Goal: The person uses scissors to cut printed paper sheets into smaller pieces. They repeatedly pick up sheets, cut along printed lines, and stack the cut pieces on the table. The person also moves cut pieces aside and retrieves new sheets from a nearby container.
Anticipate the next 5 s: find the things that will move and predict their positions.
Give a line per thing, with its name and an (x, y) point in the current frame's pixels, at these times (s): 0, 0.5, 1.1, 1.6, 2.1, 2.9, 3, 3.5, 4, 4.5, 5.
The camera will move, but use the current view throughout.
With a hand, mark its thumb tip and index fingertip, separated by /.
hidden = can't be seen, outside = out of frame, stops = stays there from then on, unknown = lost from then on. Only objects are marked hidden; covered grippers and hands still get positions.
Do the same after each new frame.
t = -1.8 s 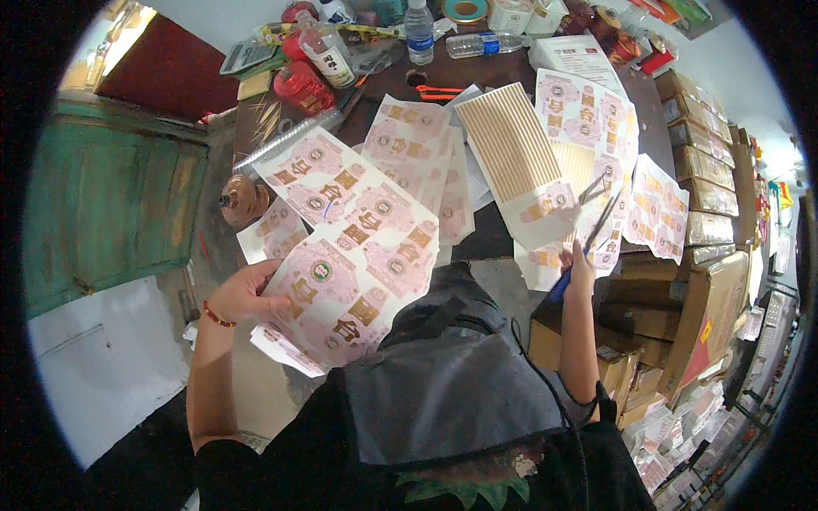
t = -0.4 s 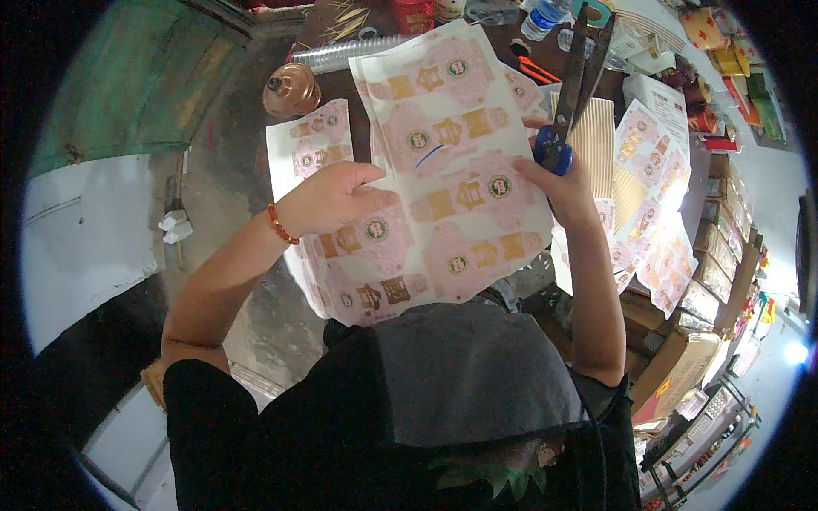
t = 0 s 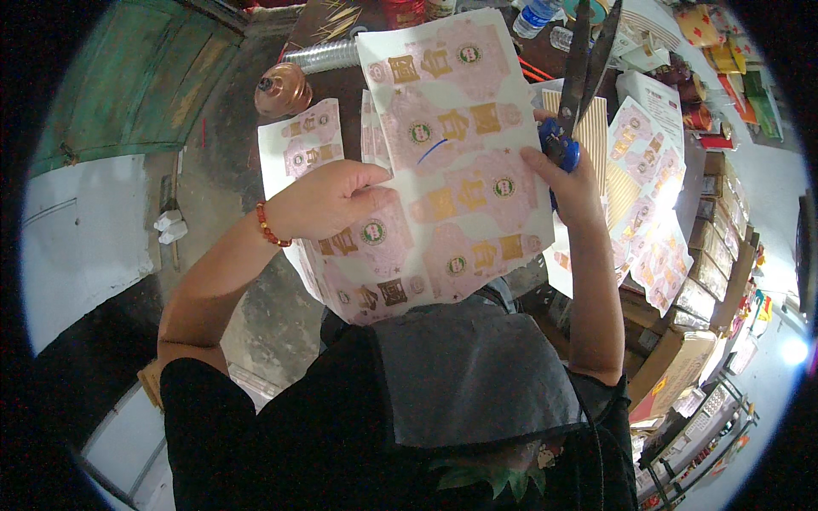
blue-handled scissors: (571, 106) (588, 101) (641, 142) (526, 289) (524, 265) (519, 259) (519, 259) (519, 258) (521, 251) (514, 242) (515, 234)
large pink printed sheets: (383, 249) (404, 237) (389, 197) (410, 163) (432, 181) (433, 179) (433, 178) (428, 181) (428, 180) (427, 185) (437, 191)
left hand: (389, 201)/(381, 200) (406, 190)/(398, 193) (387, 147)/(398, 130) (403, 104)/(416, 84) (441, 121)/(453, 102) (442, 119)/(457, 99) (440, 119)/(455, 99) (443, 119)/(455, 98) (434, 108)/(438, 79) (443, 118)/(458, 85) (464, 121)/(479, 84)
right hand: (525, 153)/(532, 115) (543, 136)/(548, 108) (612, 148)/(607, 133) (531, 328)/(520, 299) (517, 302)/(506, 277) (507, 289)/(497, 275) (506, 290)/(496, 277) (512, 289)/(503, 278) (519, 285)/(511, 277) (506, 283)/(496, 276) (500, 273)/(487, 269)

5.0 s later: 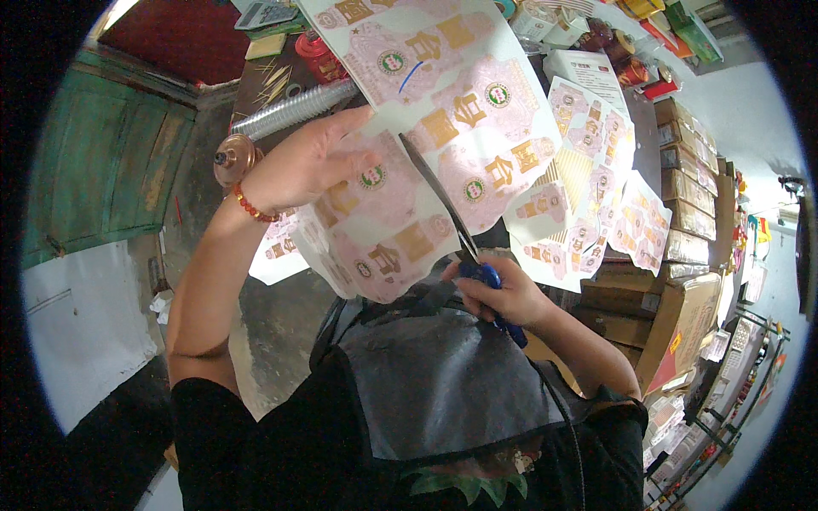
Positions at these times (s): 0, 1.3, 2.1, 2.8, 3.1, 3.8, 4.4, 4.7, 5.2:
blue-handled scissors: (465, 243) (462, 225) (452, 216) (461, 202) (497, 167) (491, 177) (460, 121) hidden hidden
large pink printed sheets: (376, 224) (379, 210) (377, 203) (384, 218) (304, 215) (362, 119) (521, 157) (516, 147) (498, 156)
long pink printed sheet strips: hidden hidden (434, 94) (443, 139) stops
stack of cut pink label sheets: (277, 249) (277, 249) (277, 249) (277, 249) (277, 249) (277, 249) (277, 249) (276, 220) (268, 248)
left hand: (380, 156)/(391, 116) (392, 155)/(407, 118) (391, 165)/(413, 135) (411, 160)/(420, 146) (283, 159)/(297, 131) (242, 55)/(262, 31) (358, 154)/(356, 141) (264, 240)/(237, 249) (259, 281)/(258, 269)
right hand: (459, 283)/(449, 281) (450, 250)/(442, 254) (442, 240)/(437, 244) (447, 219)/(448, 226) (484, 187)/(503, 172) (481, 154)/(490, 134) (539, 173)/(541, 178) (539, 145)/(562, 140) (335, 224)/(336, 211)

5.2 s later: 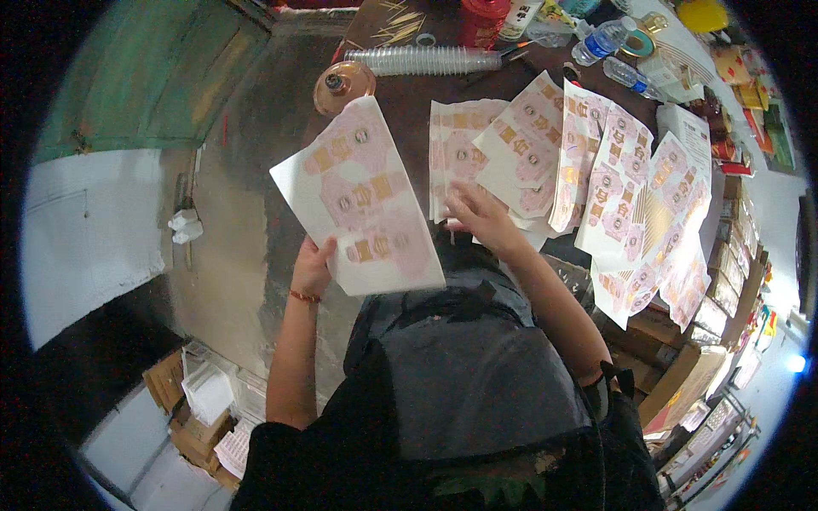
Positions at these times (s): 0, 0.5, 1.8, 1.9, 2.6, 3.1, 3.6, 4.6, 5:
stack of cut pink label sheets: (360, 202) (394, 165) (512, 160) (512, 159) (534, 162) (534, 178) (553, 178) (367, 194) (378, 179)
left hand: (334, 234)/(332, 220) (416, 228)/(391, 172) (507, 255)/(475, 187) (508, 256)/(476, 188) (516, 261)/(479, 190) (516, 264)/(480, 192) (513, 263)/(478, 192) (330, 210)/(334, 193) (333, 190)/(325, 175)
right hand: (456, 201)/(452, 186) (420, 241)/(456, 159) (467, 257)/(529, 170) (467, 258)/(527, 170) (465, 257)/(534, 170) (468, 265)/(535, 174) (465, 265)/(527, 174) (476, 225)/(483, 196) (470, 231)/(473, 201)

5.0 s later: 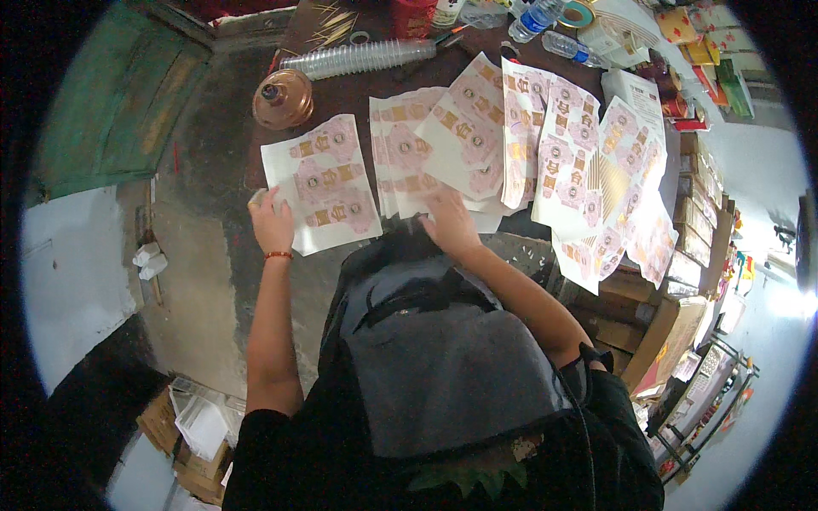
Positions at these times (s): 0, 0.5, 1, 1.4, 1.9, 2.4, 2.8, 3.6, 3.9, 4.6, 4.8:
stack of cut pink label sheets: (322, 184) (341, 183) stops
loose pile of pink label sheets: (441, 141) (439, 139) (438, 148) (428, 137) (432, 144) (397, 151) (391, 172) (398, 179) (394, 175) (399, 180) (390, 179)
thin stack of pink label sheets: hidden hidden hidden (485, 146) (485, 146) (480, 145) (471, 139) (438, 123) (466, 116) (392, 172) (385, 171)
left hand: (283, 202)/(274, 188) (399, 177)/(373, 151) (401, 151)/(367, 138) (362, 145)/(366, 149) (410, 148)/(407, 147) (382, 148)/(365, 143) (361, 169)/(360, 168) (363, 174)/(367, 167) (355, 174)/(362, 166) (333, 181)/(353, 168) (351, 196)/(355, 189)
right hand: (423, 221)/(423, 191) (440, 184)/(462, 145) (458, 168)/(466, 144) (446, 202)/(440, 176) (450, 215)/(436, 194) (468, 207)/(481, 173) (472, 201)/(470, 175) (473, 180)/(470, 156) (496, 174)/(496, 147) (414, 266)/(396, 240) (406, 272)/(390, 245)

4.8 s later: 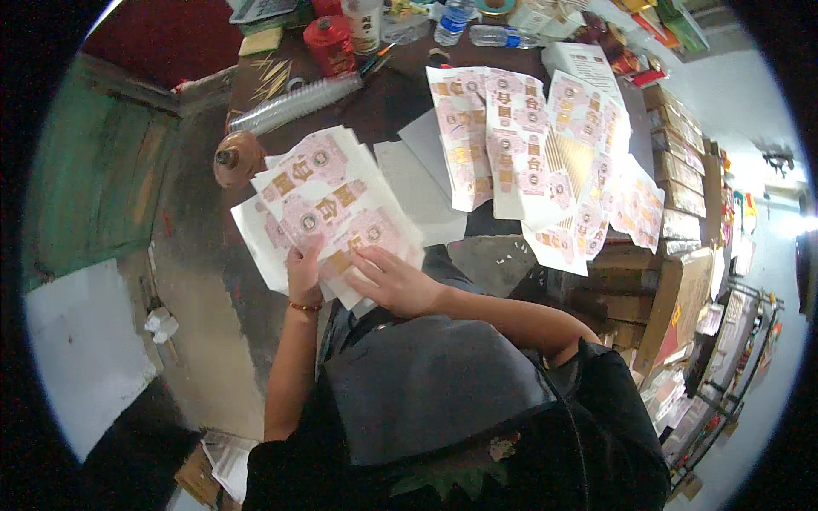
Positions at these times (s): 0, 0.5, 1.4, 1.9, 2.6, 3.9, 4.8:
stack of cut pink label sheets: (262, 236) (262, 236) (262, 236) (262, 236) (262, 236) (295, 273) (347, 205)
loose pile of pink label sheets: (339, 215) (280, 226) (322, 174) (335, 341) (326, 312) (306, 308) (337, 216)
thin stack of pink label sheets: (332, 208) (270, 224) (323, 174) (329, 343) (320, 311) (296, 306) hidden
left hand: (314, 236)/(318, 228) (272, 255)/(270, 245) (303, 224)/(267, 206) (351, 357)/(346, 345) (330, 323)/(331, 318) (323, 320)/(319, 317) (300, 208)/(279, 193)
right hand: (376, 296)/(353, 275) (353, 272)/(335, 233) (346, 209)/(345, 200) (378, 335)/(374, 330) (364, 228)/(360, 215) (353, 264)/(356, 261) (375, 230)/(383, 204)

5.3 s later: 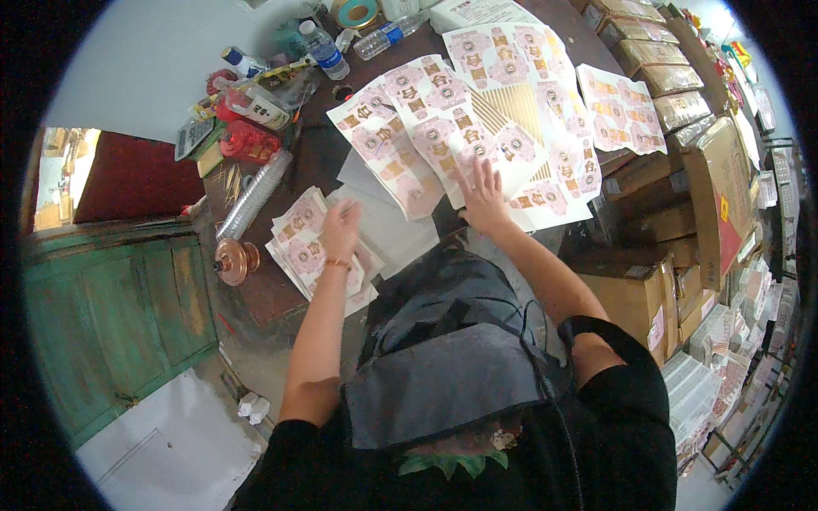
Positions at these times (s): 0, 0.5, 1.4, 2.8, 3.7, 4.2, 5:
large pink printed sheets: (450, 125) (457, 102) (364, 191) (353, 184) (362, 176) (368, 173) (386, 169)
long pink printed sheet strips: (386, 151) (376, 146) (338, 236) hidden hidden hidden hidden
small printed paper scrap: hidden hidden hidden (577, 168) (473, 154) (547, 156) (546, 171)
left hand: (362, 207)/(348, 200) (363, 172)/(361, 174) (336, 224)/(343, 225) (333, 208)/(314, 207) (394, 220)/(382, 198) (400, 222)/(390, 200) (400, 240)/(395, 220)
right hand: (463, 206)/(458, 168) (500, 182)/(497, 151) (407, 259)/(384, 239) (586, 166)/(603, 161) (500, 153)/(505, 141) (587, 126)/(589, 126) (654, 133)/(655, 138)

